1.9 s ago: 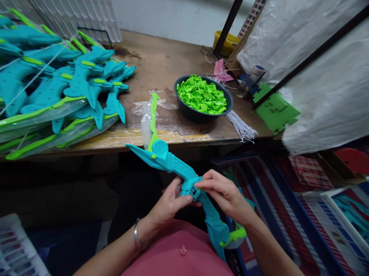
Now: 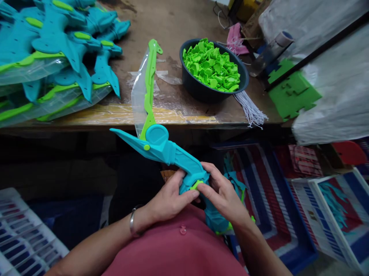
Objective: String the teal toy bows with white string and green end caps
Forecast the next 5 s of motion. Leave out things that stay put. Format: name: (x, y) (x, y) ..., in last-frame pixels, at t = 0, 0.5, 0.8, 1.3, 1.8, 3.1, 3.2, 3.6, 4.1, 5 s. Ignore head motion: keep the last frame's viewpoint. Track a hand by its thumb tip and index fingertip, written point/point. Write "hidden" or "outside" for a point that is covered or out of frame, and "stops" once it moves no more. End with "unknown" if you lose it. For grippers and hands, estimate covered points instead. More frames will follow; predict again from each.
teal toy bow with green limbs: (195, 178) (195, 180) (188, 177) (173, 186) (176, 173) (197, 165) stops
small green plastic cap: (197, 185) (194, 188) (192, 186) (179, 195) (179, 170) hidden hidden hidden hidden hidden
small green plastic cap: hidden hidden hidden hidden (227, 81) (205, 173) (204, 173) (202, 174) (200, 174) (198, 171)
left hand: (201, 191)/(201, 174) (197, 191)/(197, 181) (188, 187)/(193, 170) (165, 205)/(185, 167) (175, 157)/(181, 159) (203, 175)/(200, 160) (203, 176)/(199, 160) (203, 178)/(198, 161) (202, 180)/(197, 162) (200, 175)/(197, 164)
right hand: (198, 183)/(196, 166) (195, 185)/(195, 173) (196, 167)/(191, 152) (211, 84)/(210, 81) (226, 78)/(226, 73) (207, 170)/(210, 171) (206, 169)/(208, 170) (206, 172)/(208, 173) (203, 172)/(205, 174) (198, 169)/(202, 158)

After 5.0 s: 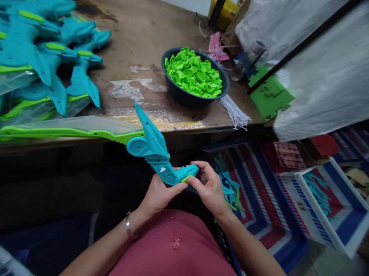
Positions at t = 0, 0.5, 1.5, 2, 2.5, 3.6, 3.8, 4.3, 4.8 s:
teal toy bow with green limbs: (183, 174) (176, 183) (171, 182) (168, 181) (179, 193) (159, 206) (157, 203) (155, 191) (156, 192)
small green plastic cap: (187, 179) (180, 188) hidden hidden hidden hidden hidden hidden hidden
white string: hidden hidden (232, 123) (202, 134) hidden (198, 176) (200, 176) (237, 181) (216, 178)
left hand: (188, 183)/(186, 171) (180, 172)/(178, 171) unknown
right hand: (186, 177)/(190, 165) (208, 175)/(203, 174) (233, 128)/(230, 130) (196, 175)/(194, 174) unknown

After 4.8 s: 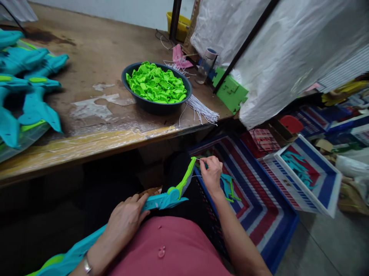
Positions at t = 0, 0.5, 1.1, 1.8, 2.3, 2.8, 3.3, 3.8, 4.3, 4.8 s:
teal toy bow with green limbs: (141, 205) (142, 204) (142, 205) (153, 201) (163, 202) (161, 214) (145, 224) (144, 224) (143, 225) (159, 213)
white string: (198, 176) (195, 175) (194, 175) (193, 177) (197, 177) (197, 191) (99, 239) (103, 242) (80, 263) (176, 195)
left hand: (145, 207)/(148, 197) (145, 207)/(147, 196) (145, 207)/(148, 196) (155, 199)/(157, 183) (40, 208)/(37, 204) (77, 196)/(94, 192) (78, 247)/(93, 241) (78, 250)/(94, 243) (77, 243)/(96, 232) (105, 207)/(123, 193)
right hand: (202, 159)/(200, 161) (199, 160)/(197, 162) (197, 160)/(196, 162) (212, 159)/(210, 158) (221, 165)/(218, 166) (157, 174)/(149, 174) (128, 224)/(93, 228) (127, 224)/(104, 227) (112, 236)/(95, 235) (123, 208)/(106, 206)

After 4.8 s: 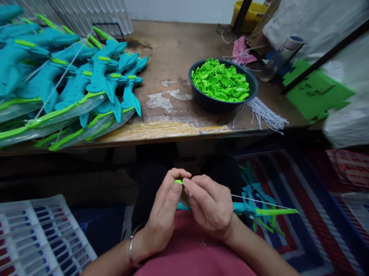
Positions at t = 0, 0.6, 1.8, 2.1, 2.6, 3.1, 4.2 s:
teal toy bow with green limbs: (222, 208) (205, 209) (210, 206) (208, 208) (208, 207) (208, 206) (202, 209)
white string: (248, 199) (256, 189) (253, 186) (253, 188) (251, 188) (252, 188) (249, 192)
left hand: (176, 184)/(186, 177) (189, 178)/(192, 185) (192, 179)/(194, 186) (194, 180)/(195, 188) (196, 180)/(194, 185) (192, 179)/(195, 185) (191, 181)/(194, 189)
right hand: (190, 190)/(181, 183) (200, 188)/(192, 188) (198, 181)/(196, 185) (203, 185)/(193, 187) (203, 178)/(199, 188) (200, 177)/(199, 184) (200, 187)/(194, 183)

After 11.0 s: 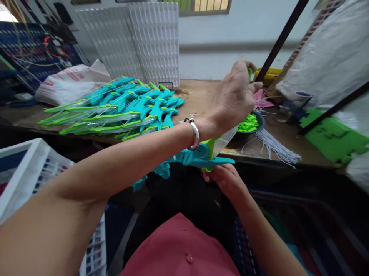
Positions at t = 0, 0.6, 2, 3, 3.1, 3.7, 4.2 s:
teal toy bow with green limbs: (170, 161) (198, 179) (198, 181) (200, 195) stops
small green plastic cap: hidden hidden (207, 182) (209, 189) (206, 190) (200, 192) (199, 195)
right hand: (212, 164)/(207, 170) (246, 180)/(241, 181) (203, 184)/(207, 179) (209, 189)/(209, 188) (208, 193)/(206, 192) (205, 205)/(197, 192) (202, 200)/(199, 193)

